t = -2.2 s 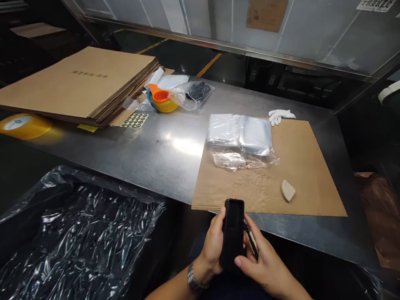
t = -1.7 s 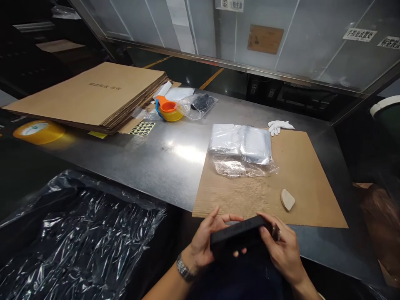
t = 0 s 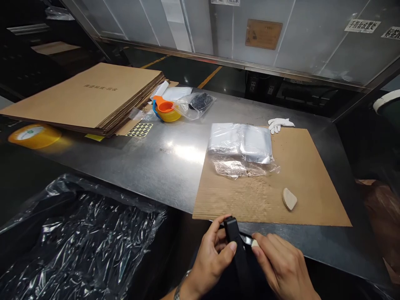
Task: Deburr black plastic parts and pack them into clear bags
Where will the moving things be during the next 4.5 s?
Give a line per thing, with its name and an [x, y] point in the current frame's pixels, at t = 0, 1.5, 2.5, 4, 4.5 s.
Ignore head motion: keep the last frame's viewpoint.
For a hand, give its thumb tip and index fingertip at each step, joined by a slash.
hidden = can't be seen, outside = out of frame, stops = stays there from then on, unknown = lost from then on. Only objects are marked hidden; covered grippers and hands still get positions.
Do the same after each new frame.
utility knife: [251, 242] [252, 242] [254, 246] [270, 275] [273, 277]
left hand: [238, 241]/[232, 218] [238, 250]/[233, 222] [240, 254]/[237, 225] [243, 255]/[237, 226] [244, 257]/[237, 226]
right hand: [259, 248]/[252, 242] [260, 249]/[252, 241] [260, 252]/[252, 239] [252, 260]/[244, 250] [251, 261]/[246, 258]

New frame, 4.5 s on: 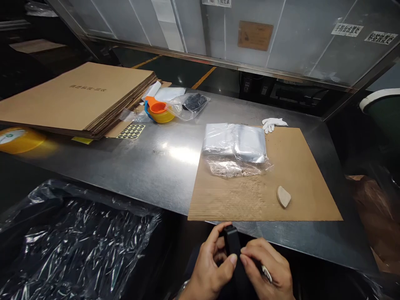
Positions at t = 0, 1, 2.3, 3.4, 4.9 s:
black plastic shell: [236, 257] [238, 256] [243, 250] [246, 249] [225, 211]
utility knife: [267, 273] [269, 261] [243, 233] [251, 224] [255, 184]
left hand: [238, 255]/[232, 225] [236, 249]/[230, 226] [225, 279]/[233, 249] [232, 279]/[224, 263] [222, 221]/[221, 220]
right hand: [246, 258]/[240, 256] [247, 252]/[244, 243] [270, 232]/[260, 225] [271, 233]/[260, 227] [262, 190]/[260, 186]

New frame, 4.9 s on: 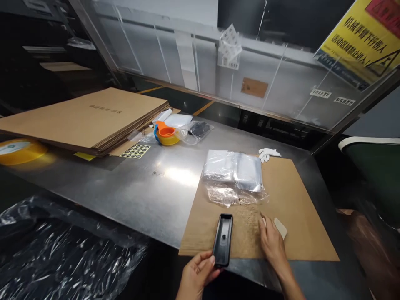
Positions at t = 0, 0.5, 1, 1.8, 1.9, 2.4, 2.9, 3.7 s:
black plastic shell: [223, 240] [224, 229] [225, 218] [225, 218] [225, 218] [225, 218] [230, 231] [227, 254]
utility knife: [263, 219] [279, 252] stops
clear plastic bag: hidden hidden [246, 182] [253, 187] [253, 191] [254, 208] [240, 224] [219, 219]
right hand: [260, 219]/[257, 214] [256, 201]/[250, 195] [251, 185]/[252, 184] [258, 196]/[256, 200] [260, 198]/[259, 203] [259, 216]/[260, 220] [242, 231]/[244, 237] [235, 259]/[233, 271]

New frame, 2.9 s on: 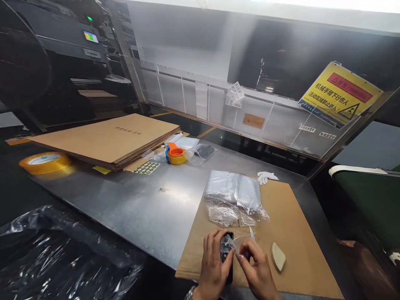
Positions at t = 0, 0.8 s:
black plastic shell: [227, 254] [223, 286]
clear plastic bag: [238, 245] [217, 242]
left hand: [231, 249]/[230, 240] [208, 250]/[216, 245]
right hand: [239, 253]/[241, 259] [231, 290]/outside

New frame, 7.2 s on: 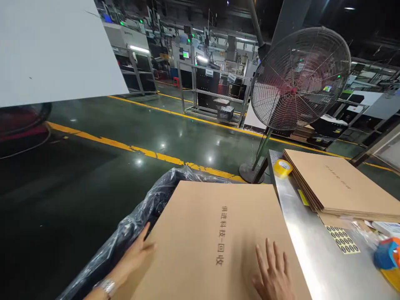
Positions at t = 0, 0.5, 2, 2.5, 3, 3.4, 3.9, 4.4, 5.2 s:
printed cardboard sheet: [216, 246] [202, 250] hidden hidden hidden hidden hidden hidden hidden
left hand: [163, 238]/[159, 225] [147, 243]/[144, 240] unknown
right hand: [257, 279]/[254, 249] [237, 294]/[234, 264] unknown

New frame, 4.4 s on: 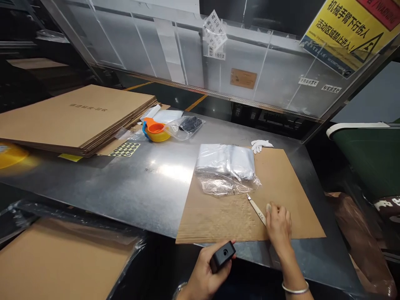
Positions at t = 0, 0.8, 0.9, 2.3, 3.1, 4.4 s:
black plastic shell: [223, 256] [224, 275] [227, 268] [224, 274] [229, 253] [223, 253]
beige wedge-shaped pad: [273, 209] [231, 273] [228, 279] [232, 247] [224, 276] [277, 213]
left hand: [233, 261]/[238, 244] [238, 275]/[242, 273] [239, 274]/[242, 275] [220, 234]/[242, 275] [221, 226]/[240, 228] [232, 242]/[230, 228]
right hand: [267, 211]/[267, 205] [240, 282]/[229, 254] [238, 285]/[227, 256] [239, 259]/[230, 239] [228, 282]/[220, 265] [274, 212]/[276, 206]

